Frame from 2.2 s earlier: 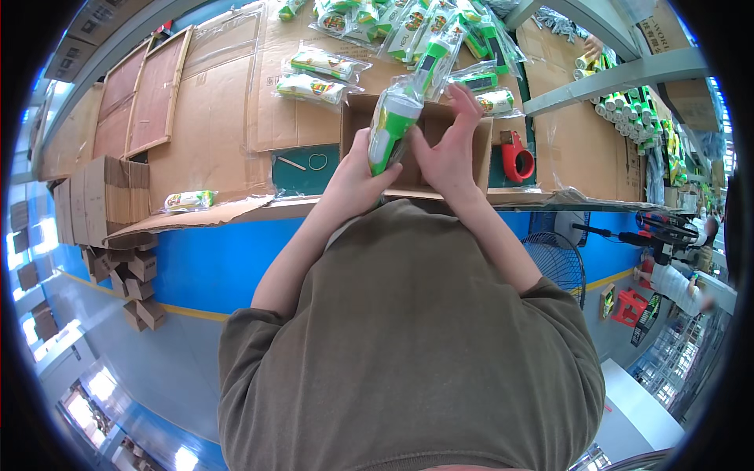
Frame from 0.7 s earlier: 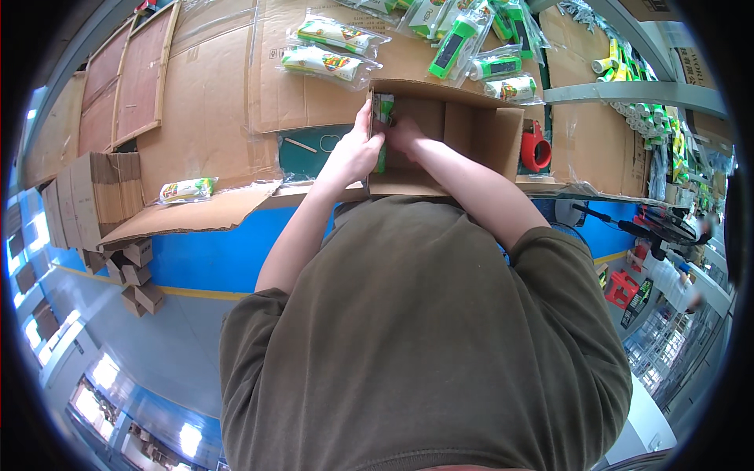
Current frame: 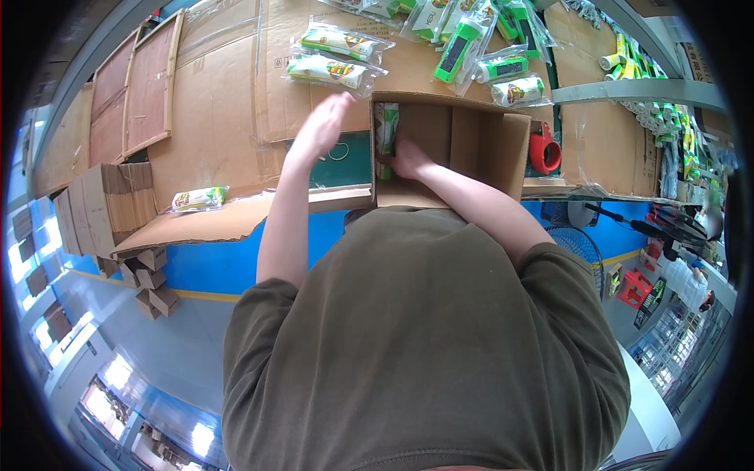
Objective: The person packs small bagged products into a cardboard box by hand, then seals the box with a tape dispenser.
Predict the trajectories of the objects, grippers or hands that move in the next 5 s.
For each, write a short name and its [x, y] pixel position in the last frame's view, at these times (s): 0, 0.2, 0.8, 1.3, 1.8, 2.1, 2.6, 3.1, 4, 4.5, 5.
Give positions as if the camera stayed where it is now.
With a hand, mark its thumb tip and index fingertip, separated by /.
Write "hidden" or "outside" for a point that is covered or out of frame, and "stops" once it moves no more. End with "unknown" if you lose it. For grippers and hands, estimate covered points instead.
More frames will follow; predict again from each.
bagged green and white flashlight: [330, 72] [329, 72] [319, 118] [395, 169] [435, 158] [488, 147] [417, 146] [410, 144] [407, 145] stops
bagged green and white flashlight: [458, 49] [458, 49] [458, 49] [458, 49] [458, 49] [458, 49] [458, 49] [458, 49] [458, 49] [458, 49] [392, 62]
left hand: [347, 98]/[351, 100] [327, 85]/[330, 62] [336, 103]/[307, 79] [367, 132]/[325, 80] [402, 186]/[374, 147] [412, 194]/[381, 135] [393, 165]/[370, 127] [391, 166]/[370, 127] [360, 104]/[375, 107] [349, 106]/[369, 112] [380, 191]/[362, 171]
right hand: [374, 159]/[385, 134] [378, 159]/[395, 136] [456, 150]/[439, 123] [425, 207]/[412, 156] [474, 141]/[450, 132] [498, 152]/[512, 112] [407, 148]/[413, 124] [400, 116]/[405, 133] [403, 120]/[413, 126] [403, 129]/[411, 118] [375, 68]/[397, 67]

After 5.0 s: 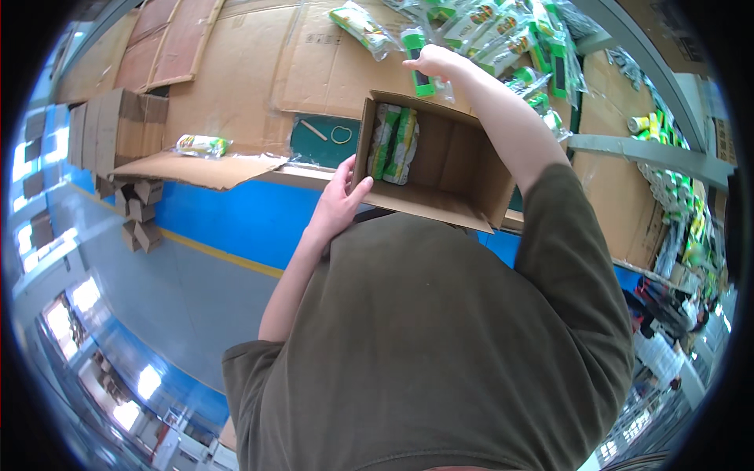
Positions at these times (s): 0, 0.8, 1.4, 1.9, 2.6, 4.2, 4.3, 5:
bagged green and white flashlight: [419, 64] [470, 135] [427, 153] [425, 151] [422, 148] hidden hidden [425, 149]
bagged green and white flashlight: [364, 31] [364, 31] [364, 31] [364, 31] [364, 31] [422, 120] [424, 124] [452, 161]
left hand: [368, 181]/[358, 157] [369, 154]/[354, 138] [379, 159]/[367, 127] [374, 156]/[370, 130] [371, 143]/[363, 130] [412, 175]/[398, 127] [417, 181]/[402, 131] [391, 154]/[359, 110]
right hand: [401, 64]/[424, 70] [482, 176]/[471, 119] [417, 146]/[440, 146] [422, 121]/[440, 128] [420, 140]/[429, 134] [411, 135]/[416, 119] [417, 138]/[420, 121] [444, 177]/[462, 166]

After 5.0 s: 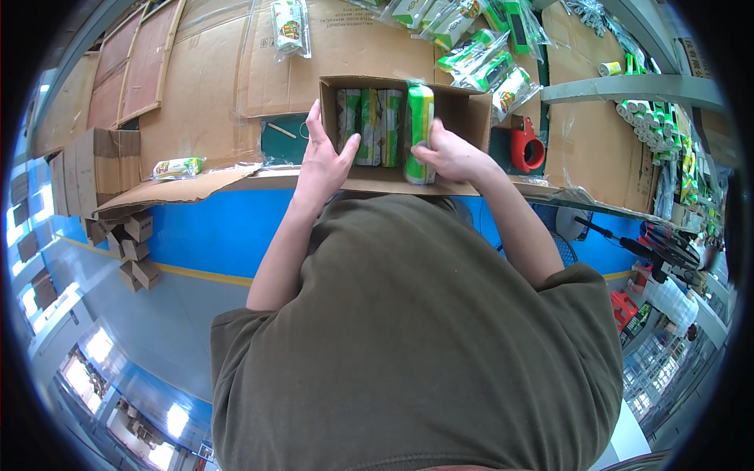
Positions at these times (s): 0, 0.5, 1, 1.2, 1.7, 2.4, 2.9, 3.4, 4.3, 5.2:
bagged green and white flashlight: [289, 26] [289, 26] [289, 26] [289, 26] [289, 26] [278, 40] [362, 148] [440, 134] [430, 136] [426, 127]
bagged green and white flashlight: hidden hidden hidden hidden hidden hidden hidden hidden [299, 64] [397, 149]
left hand: [356, 137]/[316, 102] [353, 137]/[324, 105] [361, 142]/[326, 106] [359, 141]/[324, 107] [296, 55]/[267, 63] [272, 71]/[255, 58] [345, 168]/[363, 130] [348, 131]/[317, 98] [340, 128]/[326, 103] [344, 126]/[369, 110]
right hand: [415, 150]/[432, 136] [410, 149]/[421, 142] [399, 130]/[417, 127] [395, 131]/[413, 129] [397, 142]/[416, 133] [442, 118]/[438, 100] [384, 174]/[383, 135] [429, 128]/[451, 116] [422, 138]/[437, 125] [427, 168]/[429, 109]

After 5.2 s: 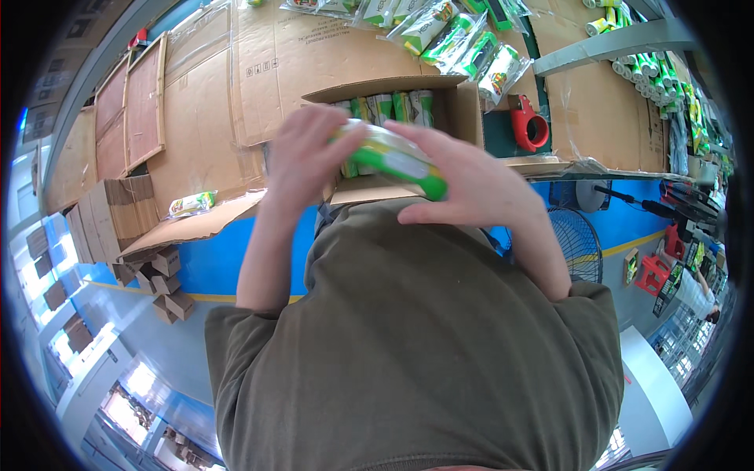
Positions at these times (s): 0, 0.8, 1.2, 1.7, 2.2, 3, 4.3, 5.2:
bagged green and white flashlight: [391, 157] [444, 126] [444, 126] [441, 124] [442, 127] [443, 127] [439, 122] [439, 122]
bagged green and white flashlight: [500, 73] [500, 73] [500, 73] [500, 73] [500, 73] [500, 73] [443, 105] [354, 138]
left hand: [335, 144]/[354, 124] [345, 143]/[306, 109] [353, 139]/[311, 110] [355, 141]/[316, 112] [351, 139]/[313, 111] [354, 142]/[317, 111] [334, 149]/[327, 134] [337, 136]/[324, 116]
right hand: [421, 172]/[410, 113] [451, 147]/[459, 109] [449, 142]/[456, 111] [431, 157]/[448, 117] [443, 137]/[441, 98] [450, 144]/[446, 118] [465, 126]/[453, 123] [346, 128]/[358, 109]

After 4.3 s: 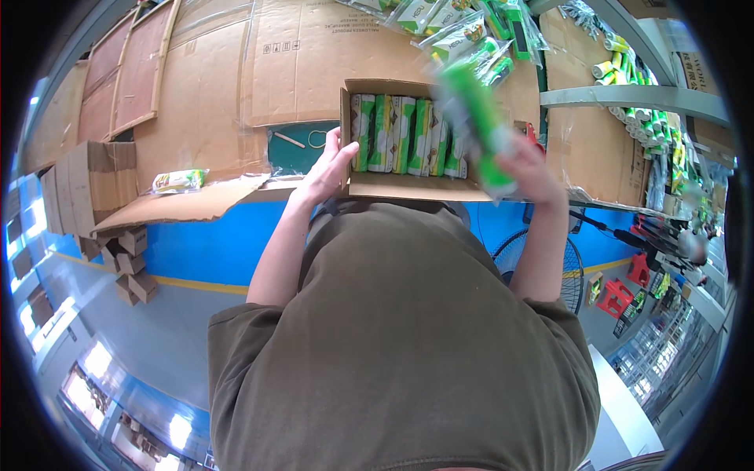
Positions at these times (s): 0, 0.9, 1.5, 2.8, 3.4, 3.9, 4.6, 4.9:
bagged green and white flashlight: [476, 125] [369, 135] [363, 132] stops
bagged green and white flashlight: hidden [436, 32] [436, 32] [450, 166] [410, 129] [394, 137] [390, 136] [388, 135]
bagged green and white flashlight: [179, 181] [179, 181] [179, 181] [270, 112] [325, 148] [330, 150] [368, 111] [410, 150]
left hand: [356, 143]/[345, 127] [363, 131]/[345, 108] [349, 153]/[333, 130] [276, 132]/[271, 100] [336, 153]/[327, 134] [335, 140]/[344, 124] [385, 125]/[359, 100] [406, 140]/[401, 123]
right hand: [494, 149]/[479, 142] [364, 124]/[377, 108] [330, 61]/[328, 36] [452, 166]/[454, 157] [391, 126]/[436, 113] [390, 127]/[403, 121] [358, 166]/[380, 114] [408, 151]/[407, 133]

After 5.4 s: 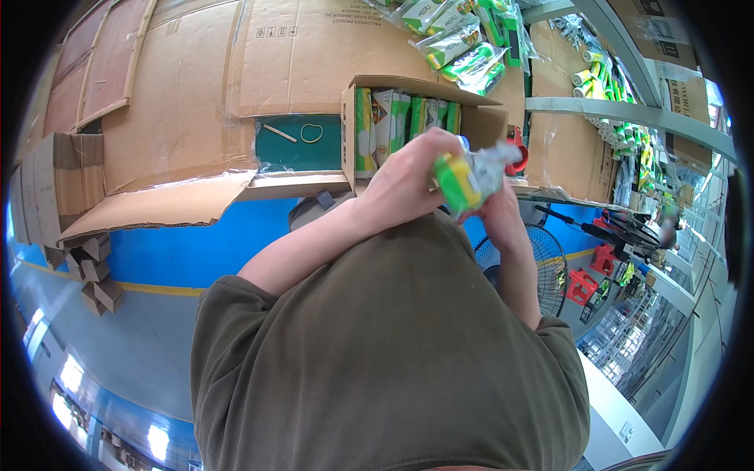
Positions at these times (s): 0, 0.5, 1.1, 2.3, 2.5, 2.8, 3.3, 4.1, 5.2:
bagged green and white flashlight: [471, 177] [441, 162] [412, 141] stops
bagged green and white flashlight: [467, 62] [467, 62] [467, 62] [467, 62] [467, 62] [469, 64] [504, 132] [439, 146] [433, 140]
left hand: [458, 191]/[452, 148] [427, 164]/[416, 130] [381, 132]/[345, 98] [348, 158]/[334, 142] [345, 170]/[328, 154] [346, 174]/[327, 160] [369, 151]/[337, 120] [359, 155]/[337, 132] [361, 156]/[336, 128]
right hand: [474, 171]/[465, 157] [454, 149]/[439, 156] [408, 136]/[419, 130] [482, 67]/[474, 53] [467, 82]/[454, 66] [454, 65]/[442, 56] [489, 118]/[494, 98] [432, 130]/[455, 114] [422, 132]/[429, 117]

